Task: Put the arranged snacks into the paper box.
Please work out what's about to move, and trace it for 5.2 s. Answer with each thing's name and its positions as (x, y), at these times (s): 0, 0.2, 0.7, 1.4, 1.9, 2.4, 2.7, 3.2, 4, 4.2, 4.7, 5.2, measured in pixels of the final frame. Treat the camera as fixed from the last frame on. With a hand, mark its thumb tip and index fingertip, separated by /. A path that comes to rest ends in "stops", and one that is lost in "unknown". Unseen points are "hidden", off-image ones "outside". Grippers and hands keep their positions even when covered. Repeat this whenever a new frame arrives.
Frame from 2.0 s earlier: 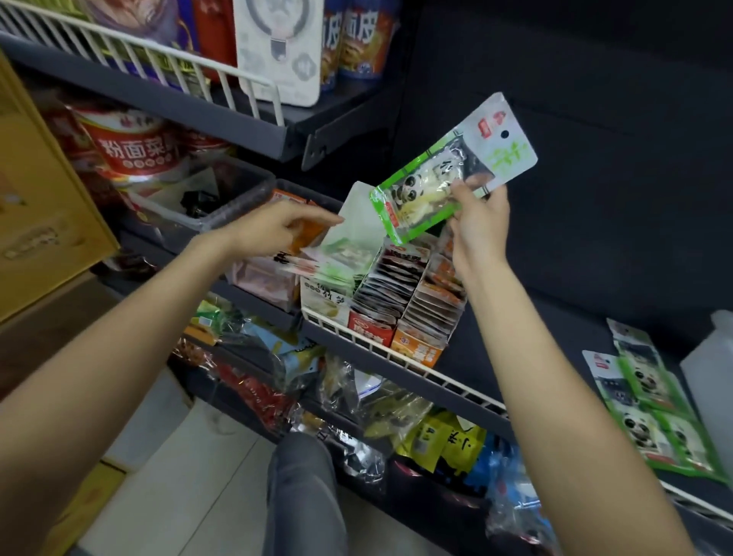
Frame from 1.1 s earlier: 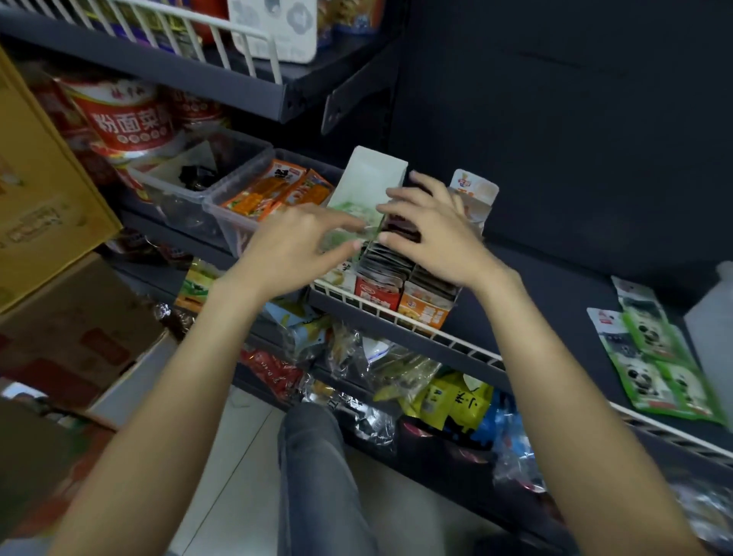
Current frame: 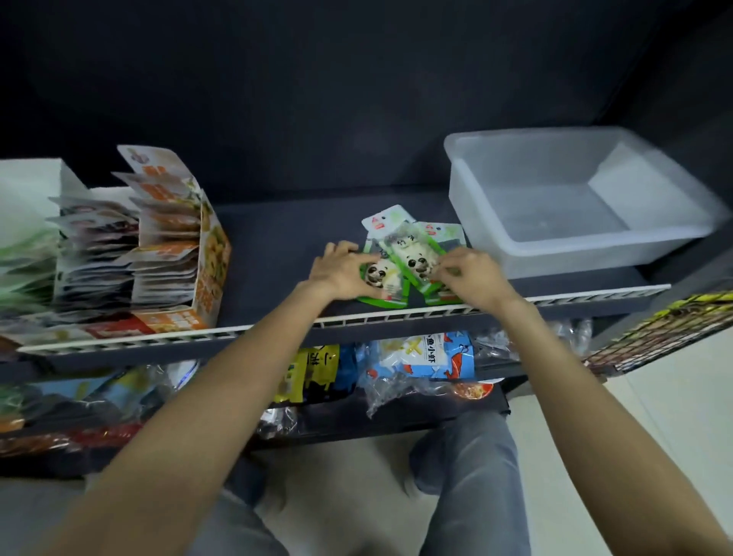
green panda snack packet: (384, 275) (373, 276) (364, 250) outside outside outside hidden hidden hidden hidden hidden hidden
green panda snack packet: (407, 248) (401, 264) (443, 218) (172, 139) outside outside outside hidden hidden hidden hidden hidden
green panda snack packet: (442, 246) (442, 246) (442, 246) (442, 246) (442, 246) (442, 246) (442, 246) (442, 246) (417, 242) (381, 227) (25, 97) outside
left hand: (388, 292)/(380, 254) (380, 284)/(363, 260) (363, 265)/(340, 228) outside outside outside/(3, 279) outside/(0, 271) (155, 303)/(165, 270) (411, 271)/(379, 249) (375, 263)/(367, 241) outside outside
right hand: (433, 266)/(433, 276) (403, 259)/(423, 239) (450, 211)/(447, 210) (202, 148)/(212, 123) (41, 130)/(54, 99) outside (19, 221)/(47, 222) (262, 251)/(242, 245) (427, 259)/(435, 226) (400, 232)/(399, 209) (88, 125)/(120, 146) (16, 199)/(21, 195)

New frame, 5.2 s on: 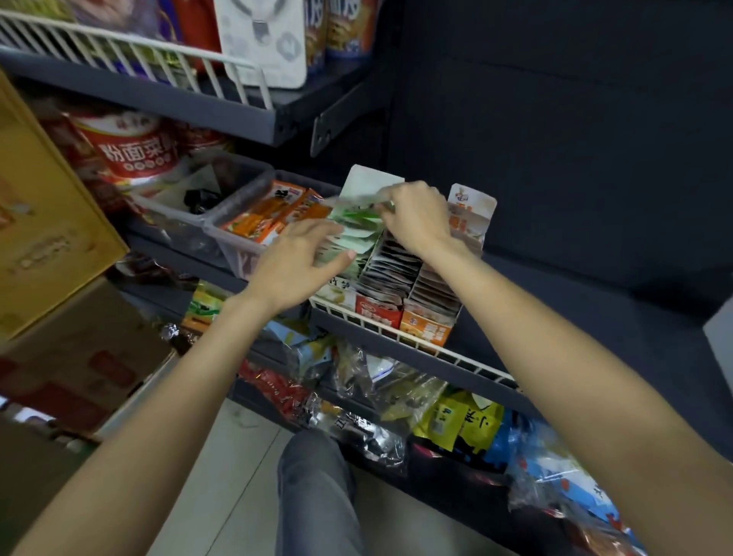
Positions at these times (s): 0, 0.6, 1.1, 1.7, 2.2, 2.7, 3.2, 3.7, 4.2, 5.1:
stack of green panda snack packets: (353, 238) (335, 245) (338, 242) (346, 240) (353, 221) (358, 215) (354, 219) (358, 212) (366, 206) (369, 211)
left hand: (354, 250)/(343, 225) (322, 274)/(320, 271) (327, 258)/(319, 225) (321, 249)/(329, 245) (345, 187)/(345, 187) (342, 255)/(349, 209) (343, 212)/(343, 208) (350, 212)/(327, 162) (388, 225)/(350, 168) (361, 196)/(348, 159)
right hand: (381, 198)/(377, 195) (346, 265)/(321, 202) (351, 240)/(355, 225) (364, 209)/(370, 208) (382, 164)/(379, 161) (400, 164)/(397, 165) (386, 179)/(389, 159) (392, 195)/(390, 193) (388, 187)/(387, 160) (399, 166)/(396, 162)

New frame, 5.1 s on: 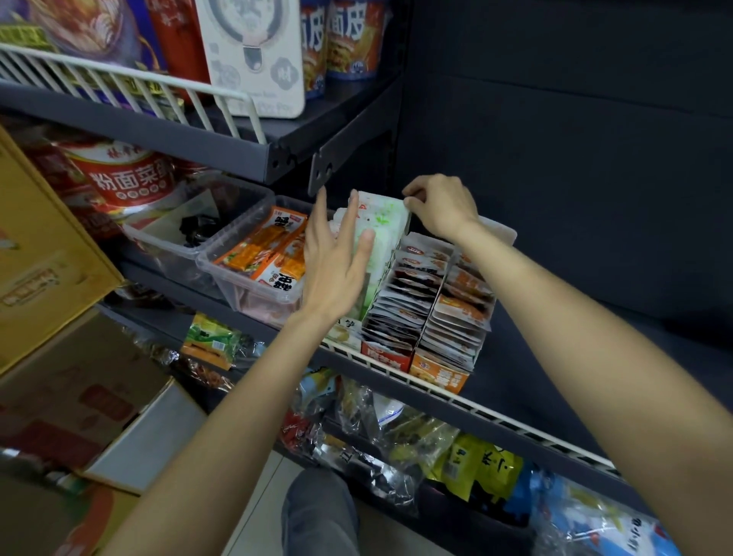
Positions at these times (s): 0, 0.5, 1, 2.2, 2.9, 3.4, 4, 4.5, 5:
stack of green panda snack packets: (376, 243) (364, 248) (372, 243) (369, 248) (370, 244) (362, 251) (360, 253) (362, 253) (368, 261)
left hand: (367, 230)/(352, 189) (345, 244)/(331, 218) (371, 256)/(346, 197) (362, 293)/(365, 226) (368, 275)/(355, 221) (355, 302)/(349, 241) (350, 302)/(336, 227) (354, 298)/(338, 212) (390, 226)/(387, 187)
right hand: (408, 194)/(404, 189) (393, 198)/(392, 201) (407, 198)/(396, 182) (392, 221)/(392, 198) (400, 211)/(389, 194) (387, 228)/(396, 220) (378, 230)/(388, 230) (387, 215)/(395, 208) (402, 216)/(398, 195)

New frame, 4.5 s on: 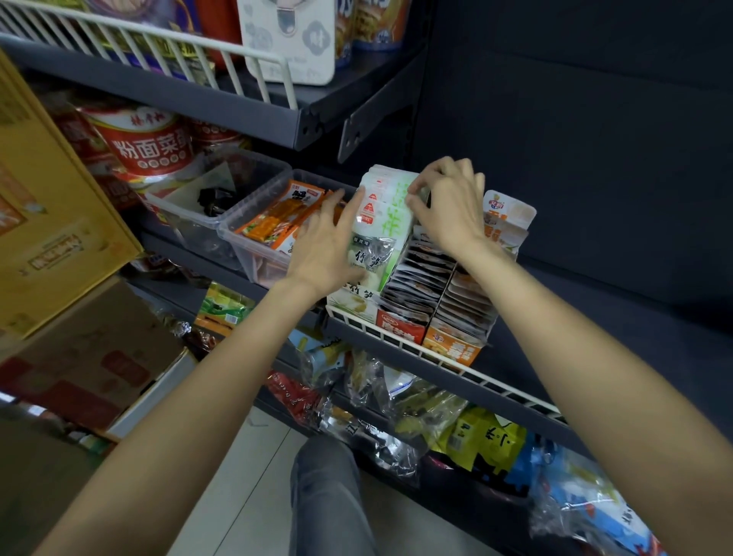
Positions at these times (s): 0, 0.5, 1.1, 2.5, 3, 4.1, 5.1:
stack of green panda snack packets: (380, 227) (385, 235) (392, 230) (380, 228) (396, 212) stops
stack of red and white snack packets: (416, 283) (416, 283) (416, 283) (416, 283) (416, 283) (429, 257) (429, 257)
left hand: (370, 272)/(358, 186) (409, 201)/(406, 162) (405, 202)/(411, 175) (370, 252)/(362, 199) (412, 356)/(421, 285) (425, 265)/(433, 236) (452, 220)/(452, 196)
right hand: (406, 189)/(414, 183) (421, 191)/(417, 170) (433, 196)/(425, 176) (393, 204)/(398, 168) (477, 231)/(469, 210) (473, 201)/(467, 212) (466, 200)/(466, 202)

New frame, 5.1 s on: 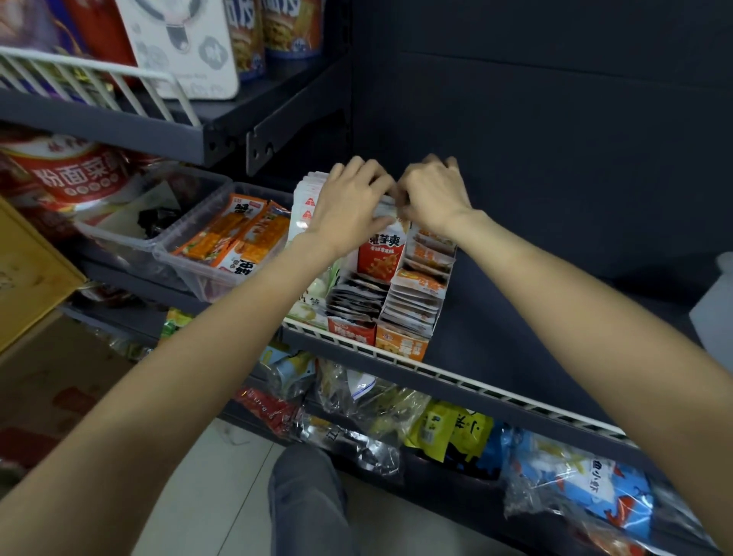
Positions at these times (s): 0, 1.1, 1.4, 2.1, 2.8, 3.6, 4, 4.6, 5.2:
left hand: (389, 219)/(387, 195) (380, 218)/(374, 209) (379, 247)/(376, 225) (373, 238)/(381, 210) (355, 261)/(366, 243) (371, 256)/(382, 216) (367, 254)/(378, 224) (381, 265)/(385, 212) (385, 271)/(385, 214)
right hand: (403, 198)/(403, 200) (395, 201)/(398, 196) (388, 217)/(396, 217) (395, 214)/(385, 223) (384, 217)/(388, 218) (388, 212)/(392, 212) (385, 222)/(386, 218) (390, 203)/(380, 200) (384, 205)/(379, 211)

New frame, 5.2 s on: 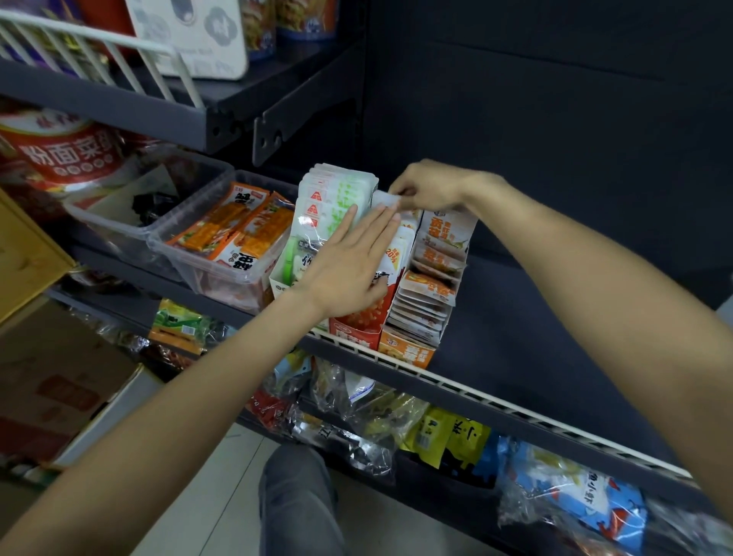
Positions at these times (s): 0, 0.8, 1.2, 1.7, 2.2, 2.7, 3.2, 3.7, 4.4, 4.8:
left hand: (391, 274)/(394, 213) (387, 282)/(379, 233) (384, 277)/(389, 235) (399, 270)/(400, 213) (389, 285)/(386, 236) (391, 280)/(390, 232) (398, 268)/(387, 216) (384, 276)/(381, 232) (380, 273)/(383, 234) (410, 259)/(394, 213)
right hand: (393, 204)/(387, 210) (400, 211)/(396, 209) (406, 209)/(402, 200) (409, 214)/(411, 216) (411, 205)/(408, 209) (409, 200)/(405, 195) (419, 211)/(408, 213) (414, 219)/(400, 215) (411, 230)/(403, 223) (417, 200)/(397, 184)

